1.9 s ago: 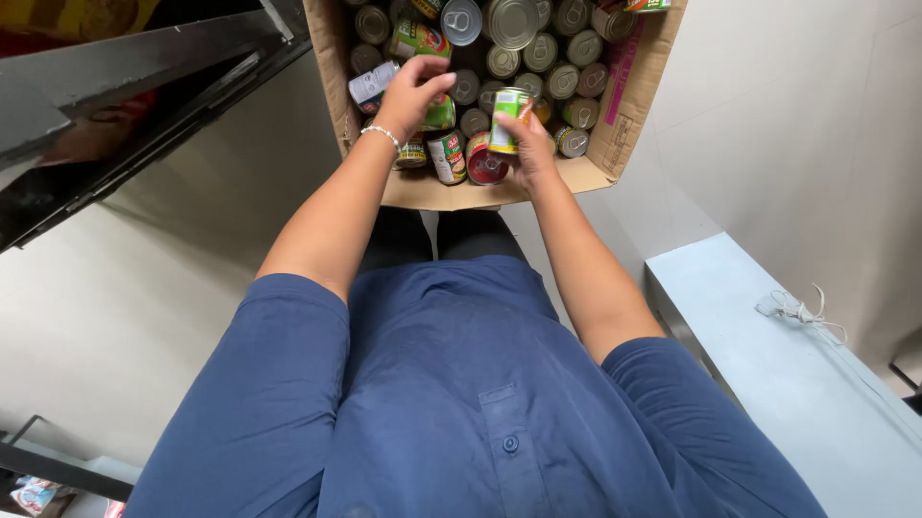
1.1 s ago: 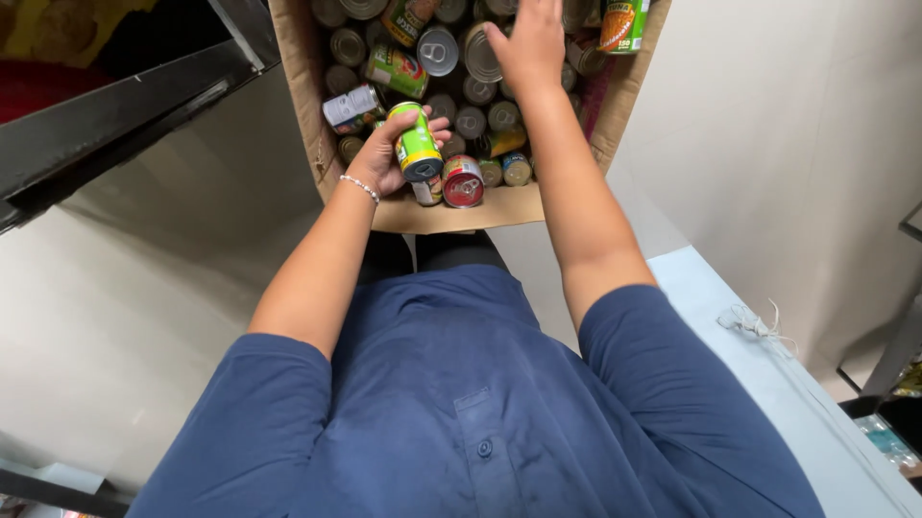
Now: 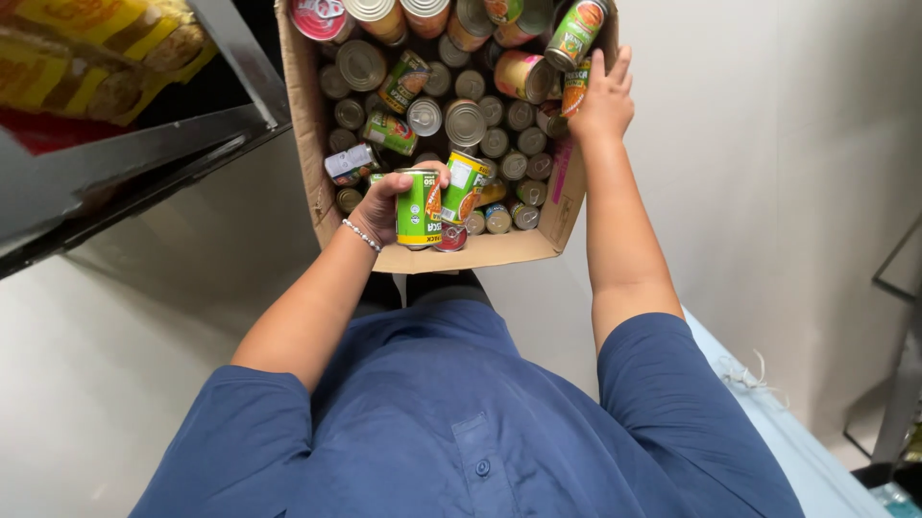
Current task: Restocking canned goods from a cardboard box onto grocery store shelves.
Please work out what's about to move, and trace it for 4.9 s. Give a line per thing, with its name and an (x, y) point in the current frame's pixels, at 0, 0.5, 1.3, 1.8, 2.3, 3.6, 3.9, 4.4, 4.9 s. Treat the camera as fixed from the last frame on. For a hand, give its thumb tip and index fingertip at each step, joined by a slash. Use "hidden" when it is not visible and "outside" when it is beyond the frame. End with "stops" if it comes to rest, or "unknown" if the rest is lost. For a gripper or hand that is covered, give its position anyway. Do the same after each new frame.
green and yellow Fresca tuna can: (418, 207) (344, 230) outside outside outside outside outside stops
green and yellow Fresca tuna can: (462, 187) (346, 228) outside outside outside outside stops
green and yellow Fresca tuna can: (578, 86) (472, 194) outside outside outside outside stops
left hand: (408, 178)/(443, 181) (313, 205)/(365, 195) outside outside outside outside (1, 166)/outside (371, 218)/(391, 212) (493, 146)/(497, 128)
right hand: (575, 116)/(606, 45) (479, 223)/(486, 151) outside outside outside outside (20, 159)/(1, 131) (459, 215)/(449, 209) (544, 110)/(554, 111)

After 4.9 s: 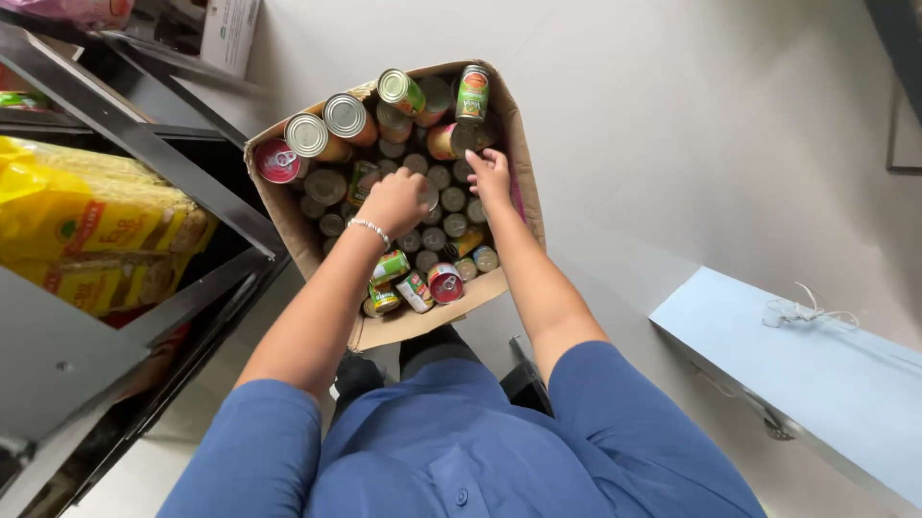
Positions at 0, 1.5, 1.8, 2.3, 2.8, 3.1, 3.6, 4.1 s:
green can with red logo: (473, 94) outside outside hidden hidden hidden hidden hidden
left hand: (425, 210)/(422, 192) outside outside outside (94, 439)/(101, 440) (149, 400)/(162, 398) (228, 347)/(240, 343) (323, 305)/(328, 291)
right hand: (467, 154)/(479, 149) (14, 453)/outside outside outside (173, 398)/(158, 391) (228, 378)/(222, 370) (296, 301)/(296, 293) (447, 134)/(460, 150)

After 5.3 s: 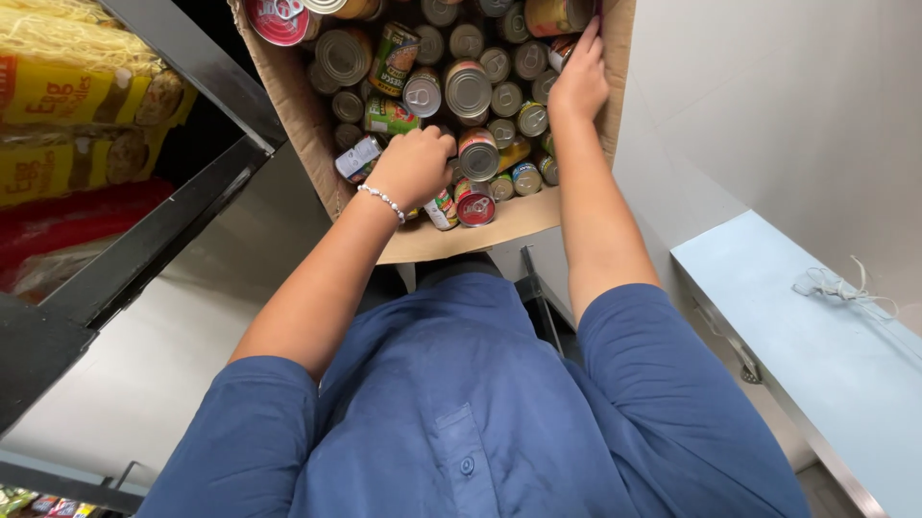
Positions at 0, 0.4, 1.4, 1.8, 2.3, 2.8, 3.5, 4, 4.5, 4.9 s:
green sardine can: hidden hidden (528, 45) (536, 51) (430, 246) (296, 479) outside outside outside outside
555 tuna caldereta can: hidden hidden hidden hidden (436, 197) (258, 415) outside outside outside outside
white-labelled can: (562, 53) (536, 127) outside stops
left hand: (444, 168)/(442, 153) (416, 198)/(416, 187) (423, 190)/(420, 180) (420, 200)/(416, 189) (330, 183)/(397, 167) (217, 384)/(284, 356) outside outside outside outside
right hand: (572, 76)/(600, 18) (536, 151)/(561, 126) (510, 62)/(551, 27) (521, 72)/(555, 42) (449, 265)/(441, 220) (338, 476)/(265, 485) outside outside outside outside

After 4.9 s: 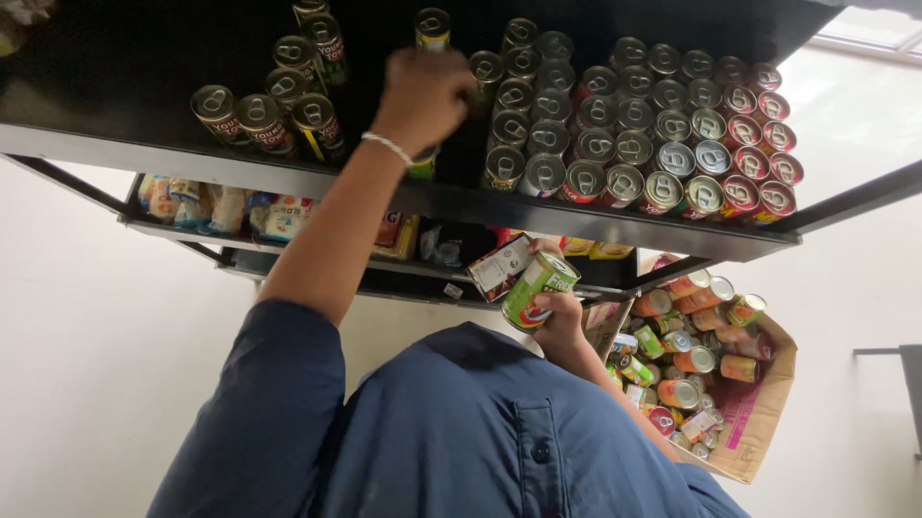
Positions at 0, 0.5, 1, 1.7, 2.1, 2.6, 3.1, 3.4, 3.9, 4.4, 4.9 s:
green and yellow Fresca tuna can: (422, 164) (438, 155) (461, 166) (462, 156) (468, 136) (471, 128) (470, 126) (486, 139) stops
green and yellow Fresca tuna can: (409, 78) (409, 78) (478, 102) (484, 71) stops
green and yellow Fresca tuna can: (432, 113) (446, 119) (467, 131) (481, 100) stops
green sardine can: (539, 291) (533, 284) (524, 283) (530, 282) (532, 282) (535, 280) (531, 283) (553, 304) (562, 287) (552, 267) (542, 275)
555 tuna caldereta can: (501, 268) (494, 262) (487, 264) (494, 263) (495, 262) (497, 259) (494, 262) (519, 283) (524, 267) (512, 249) (506, 252)
left hand: (454, 103)/(466, 88) (440, 101)/(437, 96) (462, 113)/(453, 109) (478, 188)/(456, 134) (475, 168)/(455, 118) (476, 156)/(448, 109) (474, 154)/(456, 107) (458, 121)/(468, 83) (447, 91)/(427, 75) (485, 176)/(471, 143) (508, 267)/(506, 219)
right hand: (549, 302)/(536, 250) (542, 294)/(526, 242) (536, 291)/(517, 241) (538, 290)/(524, 240) (541, 293)/(526, 241) (546, 288)/(531, 237) (542, 291)/(525, 238) (564, 316)/(548, 263) (574, 304)/(560, 250) (562, 283)/(544, 227) (550, 286)/(532, 233)

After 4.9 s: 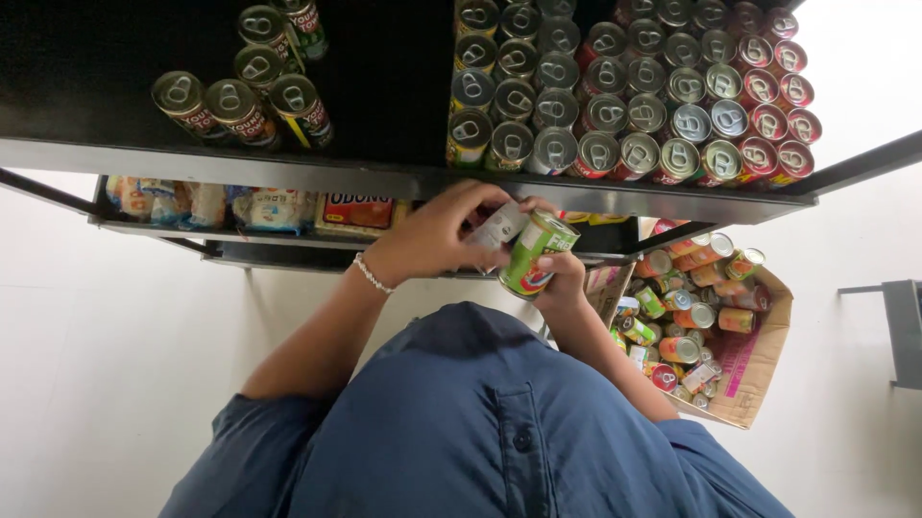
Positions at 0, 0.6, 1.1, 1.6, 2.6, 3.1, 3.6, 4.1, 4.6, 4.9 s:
green sardine can: (537, 255) (458, 195) (373, 138) (448, 52) stops
555 tuna caldereta can: (497, 227) (337, 248) (264, 293) (389, 331) (673, 404) (698, 382) (721, 353) (721, 353) (721, 353) hidden
green sardine can: (638, 332) (638, 332) (638, 332) (638, 332) (638, 332) (615, 360) (613, 333) (612, 345) (694, 345) (701, 342)
green sardine can: (650, 302) (650, 302) (650, 302) (650, 302) (650, 302) (650, 302) (636, 325) (624, 322) (730, 356) (741, 351)
left hand: (500, 245)/(495, 192) (337, 261)/(339, 172) (283, 304)/(291, 229) (392, 342)/(417, 286) (642, 396)/(637, 387) (598, 376)/(602, 348) (613, 345)/(602, 344) (609, 357)/(598, 351) (682, 357)/(673, 333) (689, 330)/(687, 309)
right hand: (546, 263)/(524, 206) (441, 221)/(460, 147) (378, 158)/(379, 101) (432, 296)/(425, 269) (628, 418)/(656, 384) (670, 397)/(693, 390) (613, 338)/(618, 314) (597, 339)/(614, 325) (682, 374)/(680, 348) (715, 370)/(690, 326)

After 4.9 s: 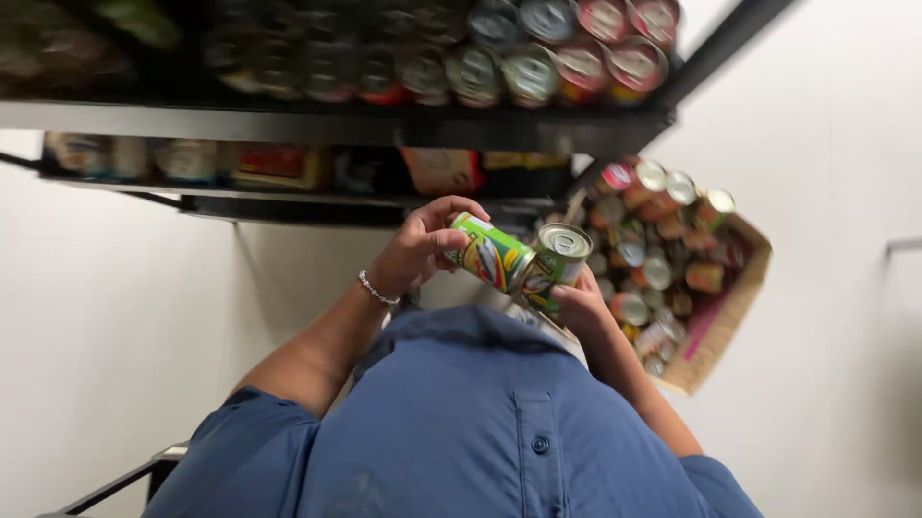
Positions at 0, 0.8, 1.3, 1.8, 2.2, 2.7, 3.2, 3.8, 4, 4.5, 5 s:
green sardine can: (490, 252) (233, 24) hidden hidden hidden hidden hidden hidden hidden hidden hidden
green sardine can: (555, 263) (191, 95) (117, 23) outside hidden hidden hidden hidden hidden hidden hidden
green and yellow Fresca tuna can: (567, 290) (567, 290) (567, 290) (567, 290) (567, 290) (567, 290) (531, 276) (568, 304) (574, 312) (583, 329) (647, 279)
left hand: (462, 236)/(478, 215) (236, 20)/outside (172, 25)/outside (216, 44)/outside (240, 55)/(245, 37) (483, 273)/(493, 269) (530, 292)/(519, 276) (542, 313)/(539, 306) (583, 278)/(596, 258) (575, 257)/(576, 232) (588, 232)/(594, 228)
right hand: (553, 292)/(540, 246) (301, 176)/(308, 117) (230, 109)/(245, 53) (242, 129)/(222, 44) (303, 176)/(293, 136) (508, 296)/(516, 291) (554, 327)/(559, 323) (557, 316)/(582, 282) (554, 326)/(562, 313) (559, 331)/(566, 324) (624, 285)/(638, 252)

